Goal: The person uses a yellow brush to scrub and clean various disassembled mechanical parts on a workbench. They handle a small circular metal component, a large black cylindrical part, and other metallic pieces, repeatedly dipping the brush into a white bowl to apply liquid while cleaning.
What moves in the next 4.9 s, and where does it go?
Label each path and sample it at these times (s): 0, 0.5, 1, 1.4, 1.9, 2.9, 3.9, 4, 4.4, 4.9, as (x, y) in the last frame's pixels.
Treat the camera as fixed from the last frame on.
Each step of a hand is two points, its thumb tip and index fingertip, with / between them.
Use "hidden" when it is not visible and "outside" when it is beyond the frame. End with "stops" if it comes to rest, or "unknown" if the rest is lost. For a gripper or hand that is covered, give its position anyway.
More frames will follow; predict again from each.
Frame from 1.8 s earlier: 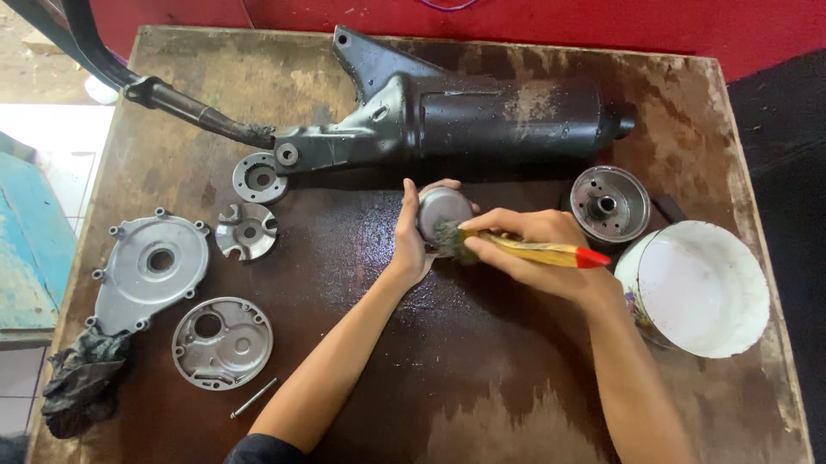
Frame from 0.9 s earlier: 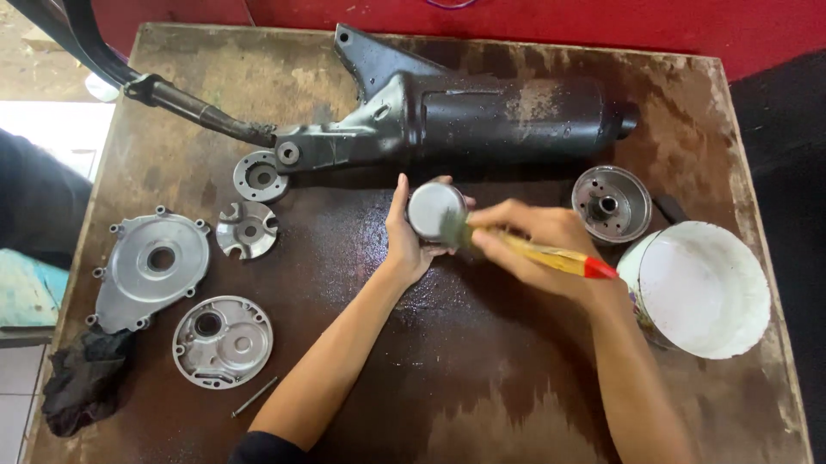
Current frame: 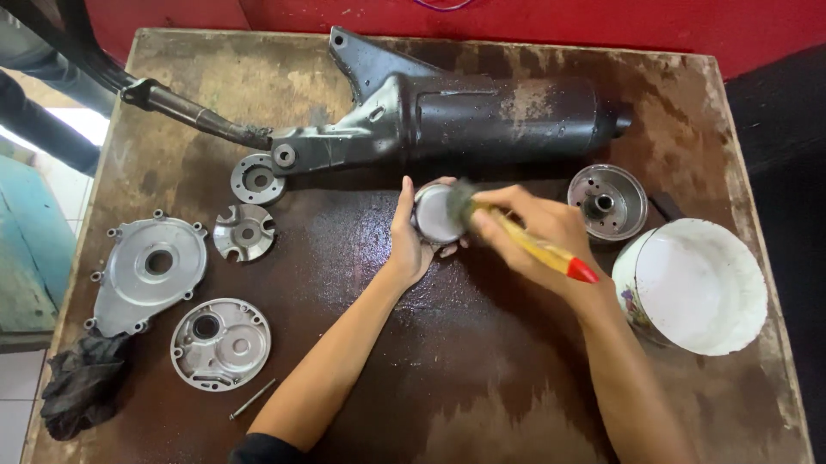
yellow brush with red tip: (521, 237) (510, 239) (510, 239) (510, 255) (509, 256) (531, 232) (522, 239) (524, 239) (523, 245) (529, 245)
left hand: (402, 178)/(458, 184) (406, 184)/(458, 185) (405, 182)/(456, 174) (407, 184)/(459, 176) (405, 182)/(457, 175) (426, 203)/(456, 165) (407, 189)/(450, 163) (401, 186)/(449, 163) (416, 180)/(461, 176) (411, 182)/(458, 184)
right hand: (485, 213)/(484, 193) (475, 210)/(476, 196) (474, 214)/(476, 199) (460, 251)/(460, 237) (460, 253)/(459, 234) (489, 210)/(490, 196) (485, 207)/(489, 190) (472, 231)/(471, 210) (479, 223)/(480, 204) (480, 235)/(474, 211)

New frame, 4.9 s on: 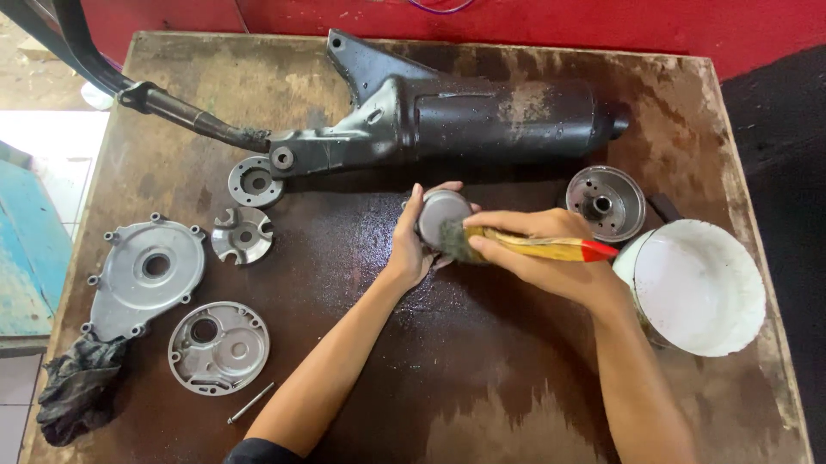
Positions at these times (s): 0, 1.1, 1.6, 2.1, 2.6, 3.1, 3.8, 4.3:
left hand: (410, 183)/(457, 185) (412, 183)/(460, 183) (406, 187)/(459, 183) (395, 179)/(456, 182) stops
right hand: (479, 236)/(473, 212) (476, 209)/(480, 184) (476, 211)/(479, 186) (486, 203)/(490, 184) (491, 205)/(505, 193) (482, 218)/(493, 209) (482, 216)/(488, 211) (473, 230)/(477, 219)

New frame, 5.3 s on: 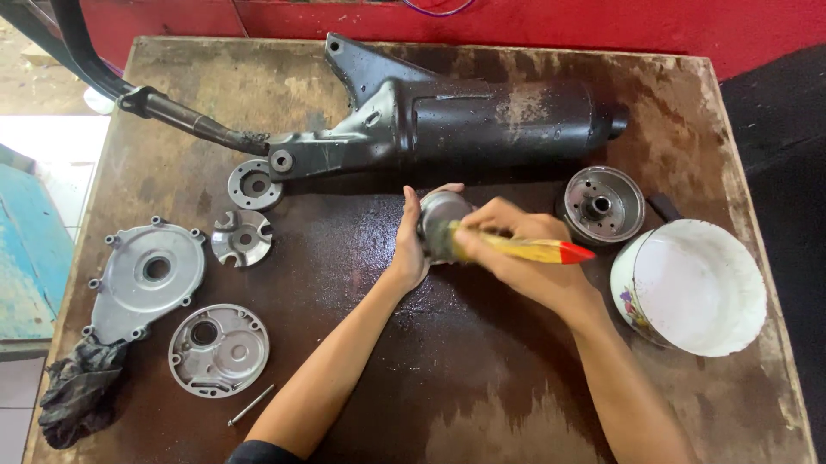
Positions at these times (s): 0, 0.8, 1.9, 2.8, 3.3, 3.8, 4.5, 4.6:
round metal cup-shaped housing: (445, 223) (434, 210) (435, 212) (438, 216) (441, 217) stops
left hand: (400, 189)/(456, 189) (387, 179)/(450, 175) (384, 182)/(446, 176) (389, 184)/(449, 182) (393, 185)/(452, 185) (401, 186)/(457, 189) stops
right hand: (459, 243)/(466, 228) (483, 208)/(493, 198) (462, 244)/(470, 232) (468, 228)/(474, 220) (467, 234)/(470, 228) (472, 222)/(481, 211) (464, 230)/(468, 220) (479, 204)/(486, 193)

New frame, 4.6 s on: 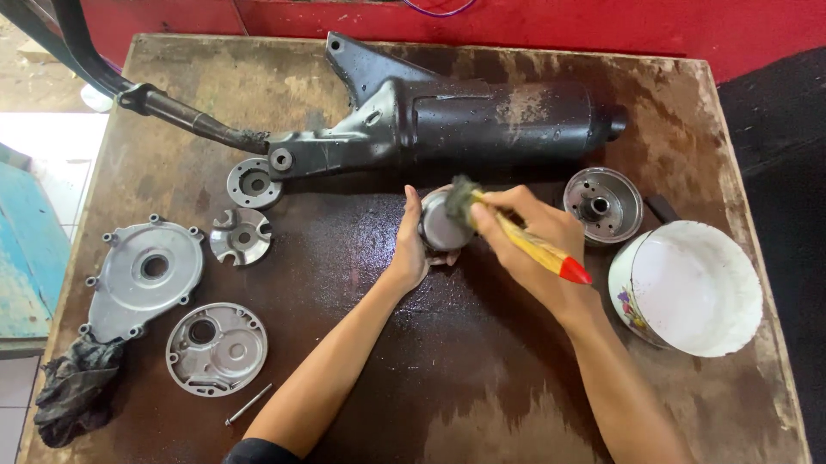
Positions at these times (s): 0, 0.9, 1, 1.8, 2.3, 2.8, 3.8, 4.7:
yellow brush with red tip: (519, 238) (486, 234) (450, 238) (311, 216) (336, 203) (354, 216) (750, 281) (505, 238)
round metal cup-shaped housing: (445, 220) (374, 220) (330, 230) (155, 180) (152, 187) stops
metal ring with six holes: (254, 184) (254, 184) (254, 184) (254, 184) (266, 186) (337, 203) (514, 244) (436, 233)
left hand: (405, 189)/(458, 190) (387, 207)/(393, 192) (360, 224)/(357, 193) (237, 196)/(167, 146) (255, 179)/(245, 172) (222, 175)/(203, 173) (497, 210)/(535, 210) (418, 203)/(452, 191)
right hand: (479, 208)/(486, 197) (434, 225)/(440, 218) (400, 222)/(408, 213) (272, 201)/(283, 196) (294, 188)/(306, 184) (308, 199)/(320, 192) (699, 255)/(700, 258) (459, 222)/(461, 218)

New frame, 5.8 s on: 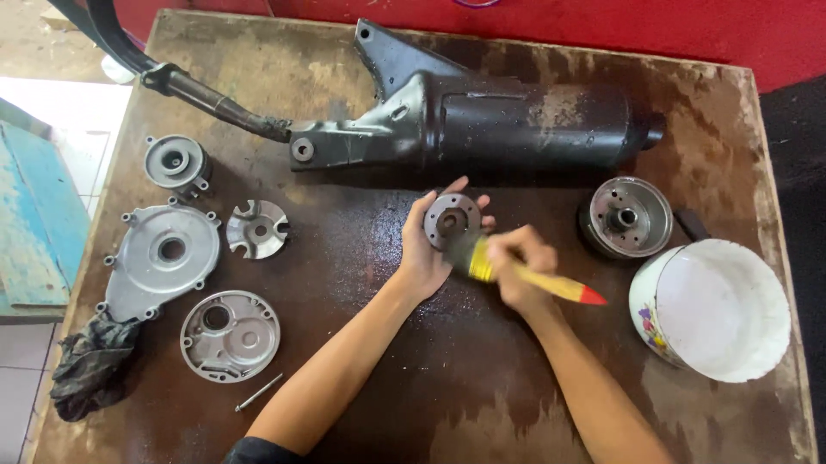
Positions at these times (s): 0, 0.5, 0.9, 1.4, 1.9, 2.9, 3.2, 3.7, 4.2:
yellow brush with red tip: (525, 275) (535, 262) (526, 275) (522, 271) (524, 270) (520, 264) (523, 259) (505, 265) (504, 267)
left hand: (431, 192)/(466, 181) (424, 190)/(459, 176) (424, 192)/(462, 180) (414, 188)/(459, 178) (421, 192)/(452, 179) (423, 187)/(451, 185) (429, 189)/(458, 187) (434, 196)/(476, 183) (437, 197)/(476, 184)
right hand: (485, 254)/(487, 252) (503, 243)/(504, 242) (490, 252)/(493, 251) (485, 253)/(488, 252) (488, 255)/(487, 254) (490, 242)/(493, 240) (506, 226)/(506, 223) (494, 232)/(498, 223) (493, 233)/(499, 221)

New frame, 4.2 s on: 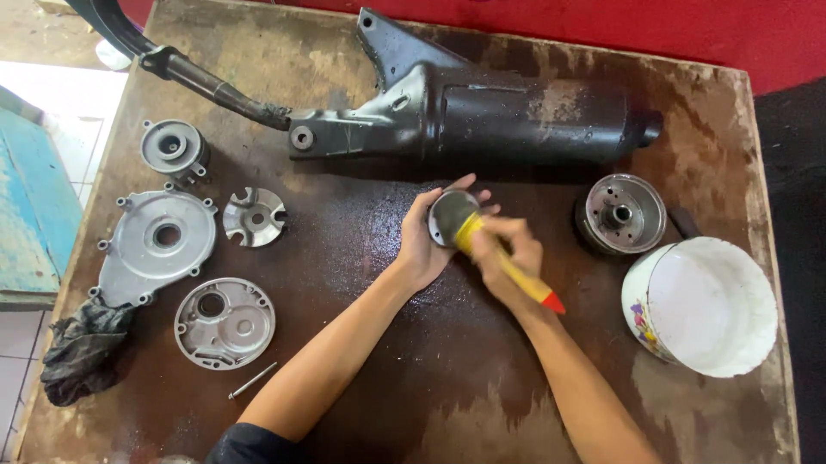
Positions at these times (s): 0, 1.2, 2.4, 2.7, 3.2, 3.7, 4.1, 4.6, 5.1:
yellow brush with red tip: (501, 259) (509, 250) (510, 254) (500, 265) (502, 260) (503, 262) (505, 260) (507, 268) (527, 251)
metal ring with six holes: (454, 219) (456, 220) (457, 221) (455, 219) (454, 223) (455, 221) (457, 223) (447, 215) (438, 213)
left hand: (436, 189)/(475, 177) (437, 189)/(472, 176) (439, 189)/(472, 174) (438, 189)/(472, 173) (439, 192)/(472, 174) (438, 188)/(470, 172) (442, 191)/(472, 173) (427, 186)/(454, 163) (416, 184)/(445, 173)
right hand: (490, 226)/(496, 214) (497, 222)/(506, 210) (501, 224)/(505, 213) (488, 230)/(495, 224) (483, 234)/(490, 223) (470, 241)/(475, 231) (492, 231)/(497, 219) (472, 246)/(474, 243) (499, 227)/(501, 229)

